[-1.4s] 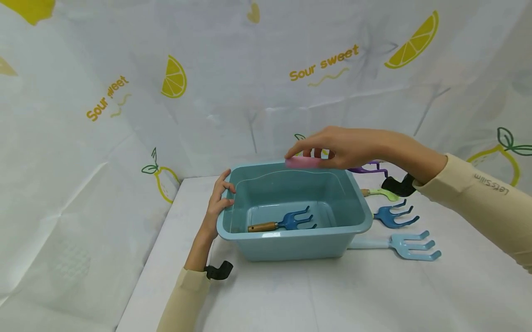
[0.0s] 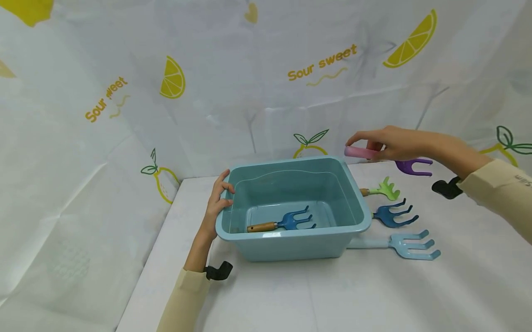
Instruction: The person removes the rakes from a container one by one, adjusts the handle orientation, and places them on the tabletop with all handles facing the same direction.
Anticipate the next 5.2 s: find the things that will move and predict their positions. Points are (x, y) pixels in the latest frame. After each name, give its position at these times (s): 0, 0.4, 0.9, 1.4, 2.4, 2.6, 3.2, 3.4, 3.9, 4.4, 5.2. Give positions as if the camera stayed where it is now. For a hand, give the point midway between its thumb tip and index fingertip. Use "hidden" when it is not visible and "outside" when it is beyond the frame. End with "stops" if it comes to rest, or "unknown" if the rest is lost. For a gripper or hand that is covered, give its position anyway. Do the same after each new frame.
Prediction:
purple rake with pink handle: (388, 159) (402, 160) (415, 165) (418, 172) (429, 182) (430, 184) stops
right hand: (366, 154) (387, 156) (401, 163) (410, 173) (421, 184) (421, 184) (420, 190) (419, 191) (416, 180) (398, 162) (364, 149)

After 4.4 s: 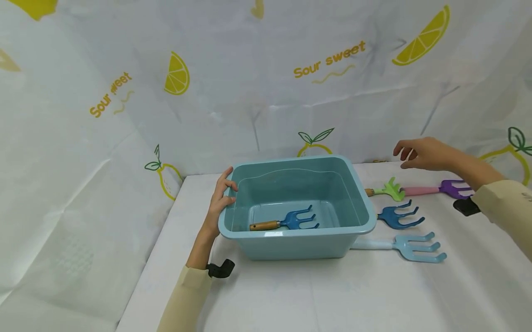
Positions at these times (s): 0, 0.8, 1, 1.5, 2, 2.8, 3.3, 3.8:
right hand: (405, 162) (371, 149) (366, 147) (351, 148) (335, 150) (295, 167) (280, 179) (269, 195)

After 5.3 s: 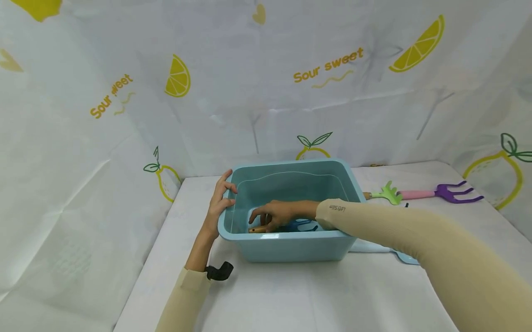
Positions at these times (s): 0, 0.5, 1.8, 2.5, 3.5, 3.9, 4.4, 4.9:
blue rake with wooden handle: (283, 227) (286, 225) (283, 203) (284, 199) (285, 190) (287, 184) (289, 177) (294, 172)
right hand: (264, 229) (262, 228) (262, 204) (261, 201) (262, 192) (263, 185) (265, 178) (268, 172)

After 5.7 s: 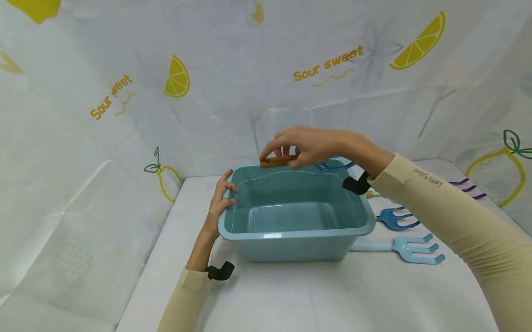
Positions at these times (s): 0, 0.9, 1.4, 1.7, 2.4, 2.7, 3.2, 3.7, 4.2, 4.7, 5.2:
blue rake with wooden handle: (308, 161) (349, 154) (385, 157) (404, 160) (433, 172) (436, 178) (447, 189) (458, 201) (462, 208) (465, 215) (460, 216)
right hand: (282, 162) (321, 155) (353, 158) (369, 161) (397, 171) (403, 176) (415, 186) (427, 197) (434, 206) (432, 214) (429, 218)

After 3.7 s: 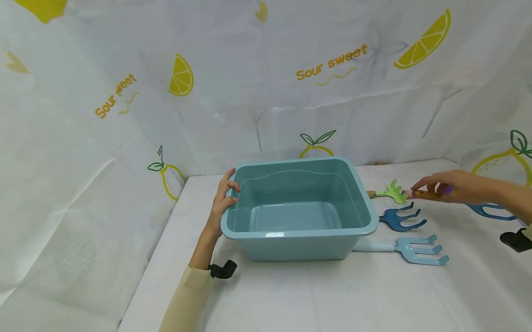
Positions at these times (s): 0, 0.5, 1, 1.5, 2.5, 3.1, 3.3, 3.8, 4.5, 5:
blue rake with wooden handle: (462, 200) (466, 208) (469, 215) (463, 216) (457, 215) stops
right hand: (431, 198) (438, 206) (436, 214) (433, 219) (424, 215) (430, 194) (426, 186) (407, 162) (357, 151) (324, 154)

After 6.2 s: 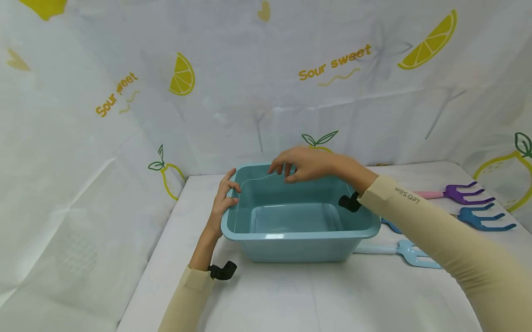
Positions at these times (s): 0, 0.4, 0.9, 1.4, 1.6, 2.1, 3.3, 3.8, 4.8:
blue rake with yellow handle: hidden hidden hidden hidden hidden hidden (296, 228) (293, 216) (293, 202)
right hand: (283, 178) (273, 188) (266, 200) (266, 221) (268, 228) (273, 236) (271, 231) (268, 215) (266, 202)

